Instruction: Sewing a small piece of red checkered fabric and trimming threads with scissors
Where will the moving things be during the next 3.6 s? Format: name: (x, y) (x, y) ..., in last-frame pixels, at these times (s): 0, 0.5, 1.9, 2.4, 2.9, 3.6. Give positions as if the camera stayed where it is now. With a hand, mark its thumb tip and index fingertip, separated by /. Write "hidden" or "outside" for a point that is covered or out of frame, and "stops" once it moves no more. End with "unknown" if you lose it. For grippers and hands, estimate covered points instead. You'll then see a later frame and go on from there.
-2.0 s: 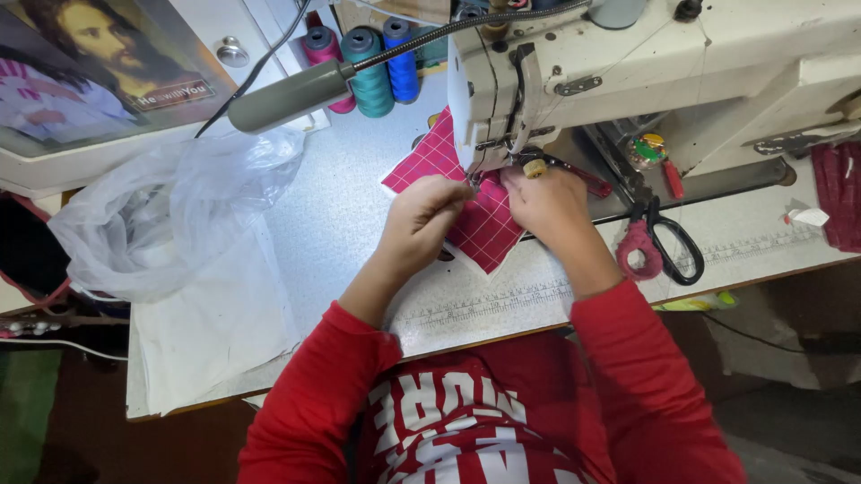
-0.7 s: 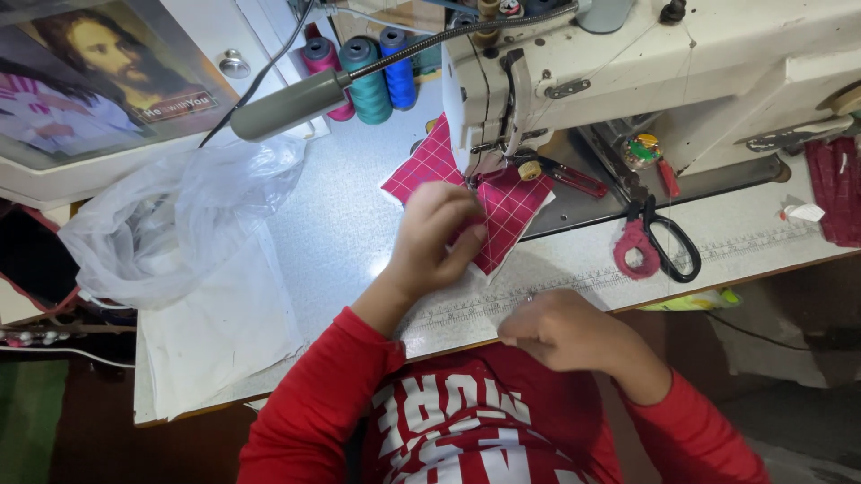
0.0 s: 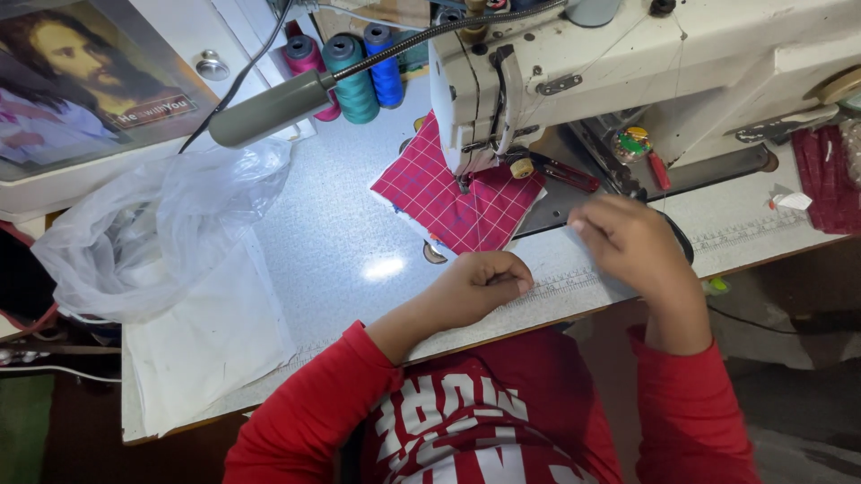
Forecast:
red thread snips: (562, 172) (557, 168) (521, 243) (569, 227) stops
left hand: (527, 284)/(536, 283) (507, 262)/(515, 260) (492, 240)/(497, 235) (451, 199)/(454, 196) (446, 197)/(447, 195) (452, 202)/(450, 197)
right hand: (575, 225)/(571, 226) (579, 182)/(572, 168) (514, 245)/(523, 247) (569, 241)/(580, 212) (508, 309)/(507, 281) (662, 246)/(668, 259)

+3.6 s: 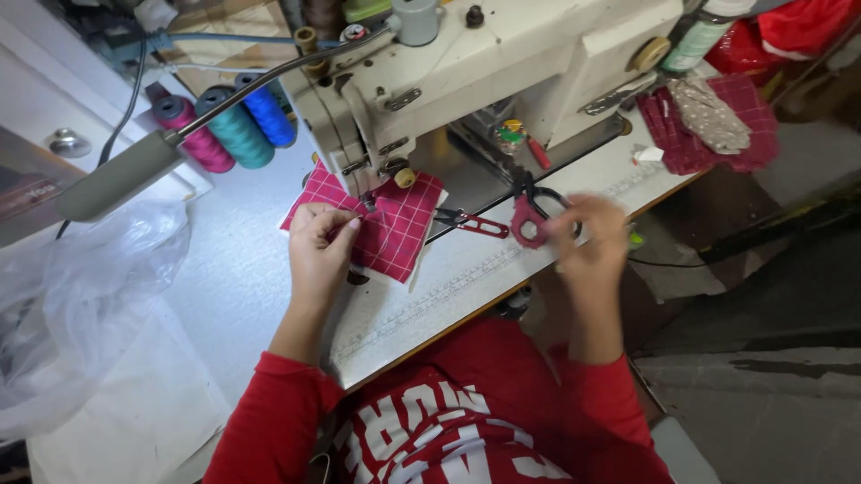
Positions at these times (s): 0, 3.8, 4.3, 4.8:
left hand: (357, 222)/(355, 218) (363, 206)/(359, 208) stops
right hand: (547, 218)/(555, 227) (632, 94)/(613, 101) (432, 193)/(435, 187) (384, 198)/(406, 173)

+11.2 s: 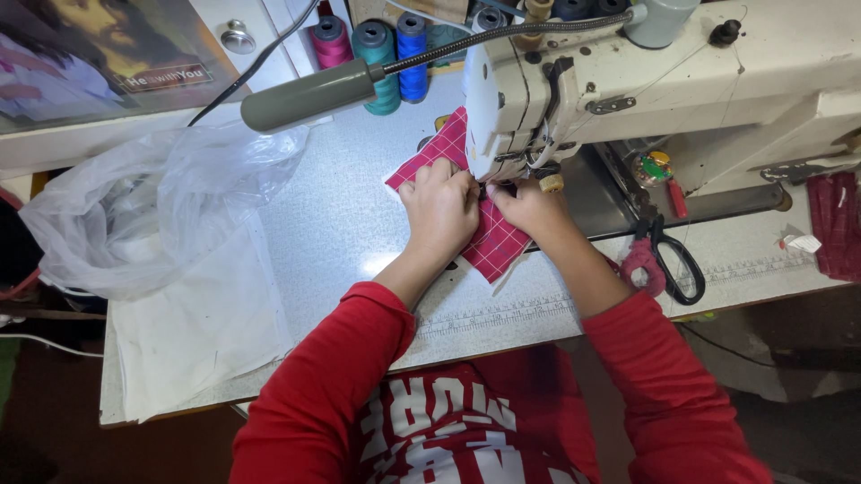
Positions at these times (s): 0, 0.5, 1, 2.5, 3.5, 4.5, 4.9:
left hand: (471, 192)/(469, 196) (471, 191)/(468, 194) (472, 192)/(468, 195) (473, 193)/(469, 195) (472, 191)/(468, 193) (460, 193)/(462, 184) (462, 196)/(466, 168)
right hand: (486, 180)/(507, 178) (488, 185)/(510, 189) (487, 191)/(506, 188) (490, 180)/(501, 195) (490, 191)/(496, 181) (550, 161)/(547, 164) (553, 160)/(548, 152)

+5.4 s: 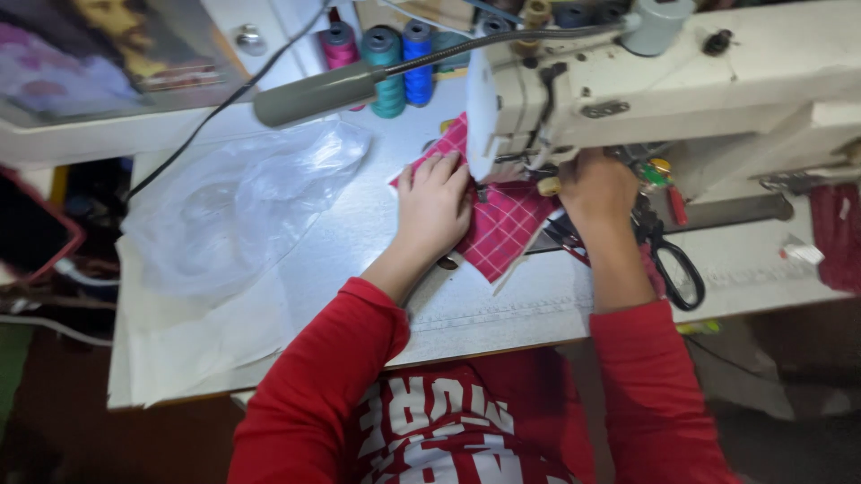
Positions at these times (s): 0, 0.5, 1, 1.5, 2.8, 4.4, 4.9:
translucent plastic bag: (238, 204) (247, 214) (17, 367) outside (312, 396) (317, 398) (283, 401)
left hand: (466, 197)/(469, 166) (340, 207)/(271, 127) (72, 335)/(43, 272) (243, 453)/(247, 431) (377, 364)/(375, 364) (314, 403)/(308, 389) (207, 379)/(175, 370)
right hand: (569, 164)/(584, 166) (553, 183)/(566, 178) (537, 164)/(571, 152) (524, 169)/(541, 151) (523, 158)/(543, 136) unknown

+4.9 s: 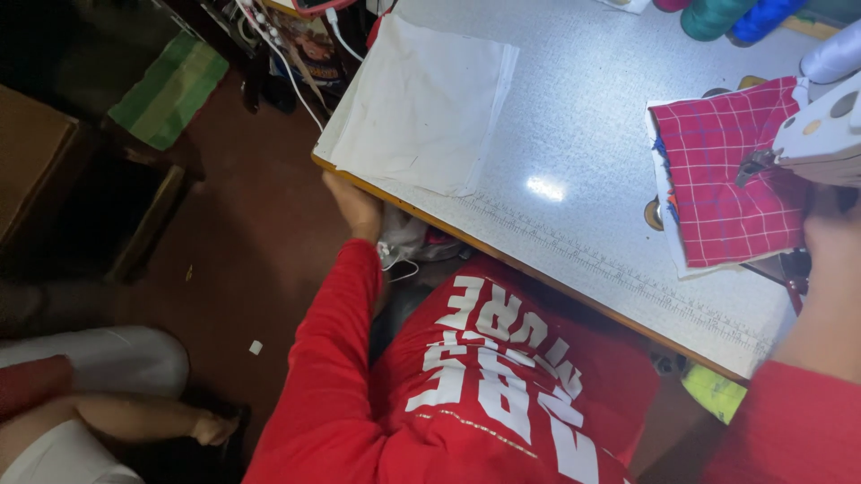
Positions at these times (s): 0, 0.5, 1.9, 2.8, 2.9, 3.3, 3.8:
white cloth sheet: (424, 108) (424, 108) (504, 72) (420, 80) (418, 84) (452, 81) (519, 143)
left hand: (365, 181)/(346, 158) (389, 186)/(381, 167) (689, 103)/(698, 61) (540, 10)/outside (528, 4)/outside (576, 20)/outside (609, 84)/(616, 40)

